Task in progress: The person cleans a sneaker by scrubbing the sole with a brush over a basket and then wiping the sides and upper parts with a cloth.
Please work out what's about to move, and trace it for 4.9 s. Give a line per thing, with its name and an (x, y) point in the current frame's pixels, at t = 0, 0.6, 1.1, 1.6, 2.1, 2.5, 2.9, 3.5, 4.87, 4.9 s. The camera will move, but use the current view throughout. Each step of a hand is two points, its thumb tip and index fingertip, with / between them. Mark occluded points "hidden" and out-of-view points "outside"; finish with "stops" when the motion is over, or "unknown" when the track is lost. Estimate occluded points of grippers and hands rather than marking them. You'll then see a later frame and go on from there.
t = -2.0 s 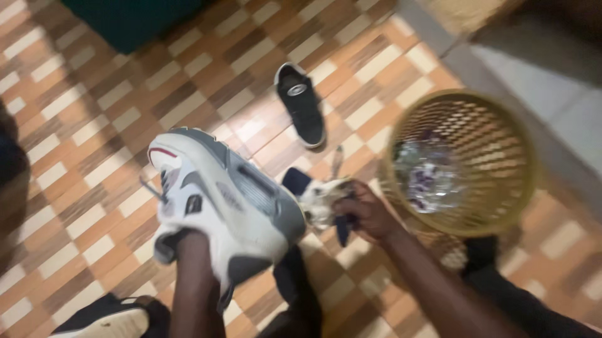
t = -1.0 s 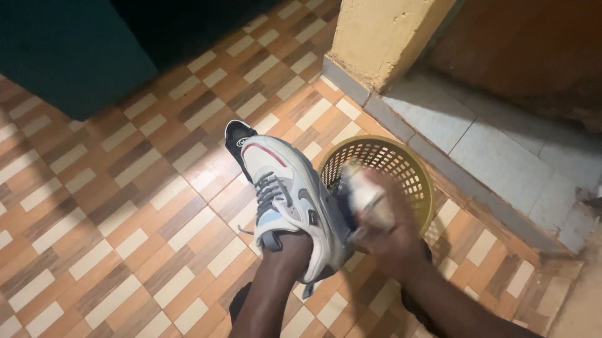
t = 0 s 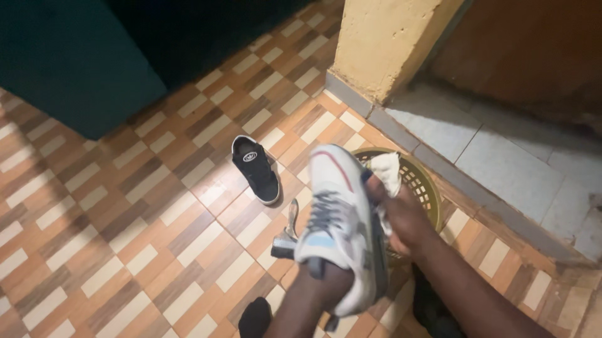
white and grey sneaker with red trim: (340, 223) (373, 173) (298, 172) (316, 183) (348, 187) (308, 183) (290, 207) (298, 212) (312, 220) (311, 220)
navy and white sock cloth: (383, 180) (428, 154) (339, 223) (352, 195) (393, 157) (354, 193) (321, 220) (333, 230) (375, 177) (372, 177)
left hand: (361, 242)/(364, 227) (351, 209)/(360, 194) (290, 182)/(297, 173) (323, 201)/(330, 195) (368, 222)/(368, 209) (334, 206)/(336, 194) (333, 200)/(338, 195) (325, 195)/(333, 190) (354, 216)/(354, 207) (354, 217)/(353, 209)
right hand: (368, 186)/(368, 174) (398, 158)/(405, 141) (337, 237)/(344, 206) (352, 213)/(364, 187) (369, 181)/(379, 157) (357, 204)/(357, 183) (320, 257)/(310, 236) (325, 235)/(324, 207) (371, 197)/(390, 171) (372, 198)/(390, 174)

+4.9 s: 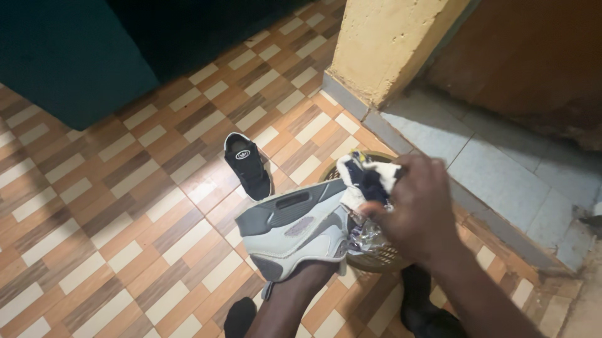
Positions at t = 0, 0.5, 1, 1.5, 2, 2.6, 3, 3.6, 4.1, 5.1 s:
white and grey sneaker with red trim: (304, 223) (305, 221) (307, 221) (298, 214) (302, 233) (303, 217) (306, 229) (306, 225) (309, 196) (356, 211)
navy and white sock cloth: (367, 182) (303, 230) (290, 241) (292, 266) (321, 207) (411, 161) (363, 191) (381, 182) (358, 208) (399, 157)
left hand: (348, 222)/(346, 214) (338, 215)/(336, 205) (356, 233)/(347, 206) (347, 214)/(350, 212) (347, 221)/(348, 214) (351, 214)/(346, 192) (355, 228)/(350, 207) (347, 222)/(347, 219) (338, 224)/(340, 215) (362, 236)/(365, 223)
right hand: (366, 204)/(385, 180) (338, 241)/(313, 219) (318, 255)/(307, 234) (321, 265)/(302, 259) (337, 217)/(321, 203) (409, 167)/(402, 153) (387, 188)/(364, 180) (403, 192)/(383, 172) (365, 221)/(355, 196) (379, 158)/(427, 124)

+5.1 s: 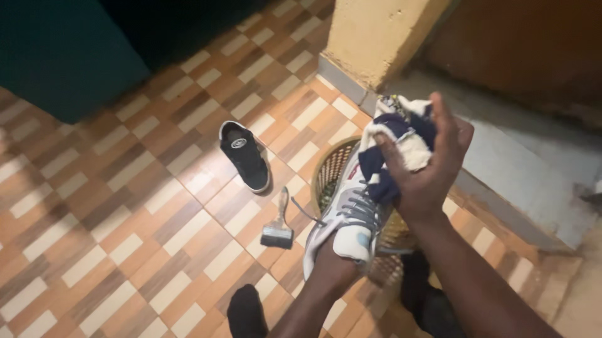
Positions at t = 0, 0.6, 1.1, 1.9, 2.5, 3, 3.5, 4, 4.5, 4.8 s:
white and grey sneaker with red trim: (356, 202) (368, 199) (294, 170) (353, 165) (335, 188) (292, 157) (276, 170) (290, 167) (317, 165) (258, 163)
navy and white sock cloth: (397, 146) (419, 137) (334, 231) (314, 218) (389, 168) (361, 227) (368, 173) (377, 163) (363, 180) (332, 211)
left hand: (362, 228)/(365, 214) (348, 214)/(364, 210) (275, 172)/(298, 157) (317, 196)/(331, 180) (318, 197)/(328, 195) (295, 182)/(310, 161) (330, 212)/(332, 206) (340, 215)/(337, 205) (343, 222)/(345, 197) (277, 192)/(279, 181)
right hand: (377, 148)/(426, 110) (418, 136)/(445, 106) (341, 216)/(339, 194) (321, 211)/(327, 185) (387, 171)/(406, 155) (371, 187)/(350, 181) (368, 173)/(367, 151) (364, 157)/(368, 139) (344, 176)/(347, 155) (330, 221)/(326, 191)

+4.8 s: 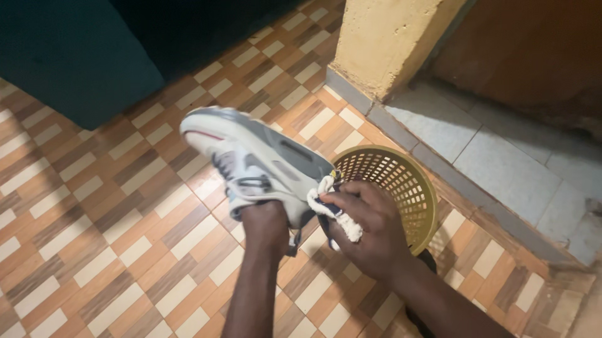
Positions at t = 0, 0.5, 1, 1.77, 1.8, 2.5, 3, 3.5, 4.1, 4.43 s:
white and grey sneaker with red trim: (262, 164) (285, 171) (293, 171) (318, 169) (317, 164) (298, 169) (307, 156) (311, 161) (334, 166) (316, 185)
navy and white sock cloth: (332, 211) (329, 212) (333, 200) (364, 205) (368, 195) (347, 191) (344, 202) (347, 181) (315, 237) (332, 198)
left hand: (280, 193)/(282, 182) (297, 183)/(294, 167) (314, 191)/(316, 179) (315, 177)/(321, 159) (325, 177)/(328, 159) (305, 181)/(307, 167) (289, 173)/(299, 152) (327, 182)/(331, 166) (329, 184)/(352, 189) (337, 208)/(349, 189)
right hand: (331, 221)/(327, 192) (323, 236)/(315, 208) (320, 232)/(318, 200) (357, 192)/(365, 173) (364, 185)/(371, 169) (349, 181)/(349, 171) (335, 193)/(345, 178) (337, 198)/(356, 152) (311, 256)/(315, 211) (325, 216)/(339, 170)

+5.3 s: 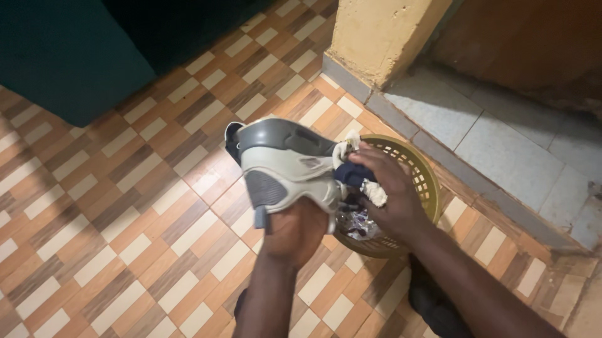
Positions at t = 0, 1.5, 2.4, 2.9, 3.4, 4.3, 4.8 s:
white and grey sneaker with red trim: (293, 167) (290, 170) (301, 174) (330, 169) (288, 167) outside outside
navy and white sock cloth: (356, 172) (367, 174) (334, 192) (296, 227) (386, 182) (242, 336) outside
left hand: (288, 175)/(327, 162) (287, 176)/(321, 158) (283, 176)/(317, 158) (286, 178)/(325, 175) (231, 158)/(275, 137) (189, 289)/(206, 261) outside
right hand: (349, 195)/(347, 156) (356, 189)/(357, 154) (324, 217)/(325, 181) (318, 255)/(305, 226) (376, 201)/(392, 141) (211, 304)/(215, 295) outside/(233, 335)

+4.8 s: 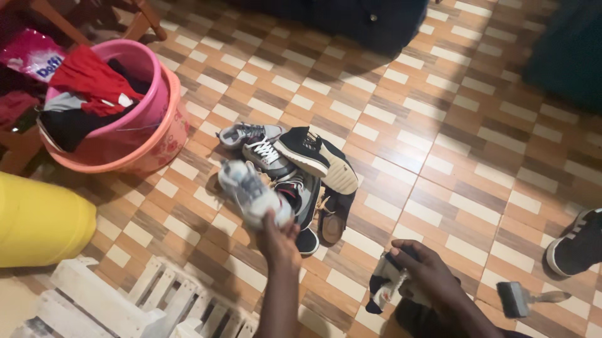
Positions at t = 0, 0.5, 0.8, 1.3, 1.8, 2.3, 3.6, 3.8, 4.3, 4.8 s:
white and grey sneaker with red trim: (252, 192) (241, 178) hidden hidden hidden hidden hidden hidden hidden hidden
navy and white sock cloth: (388, 280) (422, 202) (562, 207) (598, 234) outside outside outside outside outside outside
left hand: (269, 212)/(266, 211) (383, 214)/(402, 224) (569, 233)/(581, 229) (585, 184)/outside outside outside outside outside outside outside
right hand: (395, 250)/(392, 248) (451, 220)/(449, 191) (588, 243)/outside outside outside outside outside outside outside outside

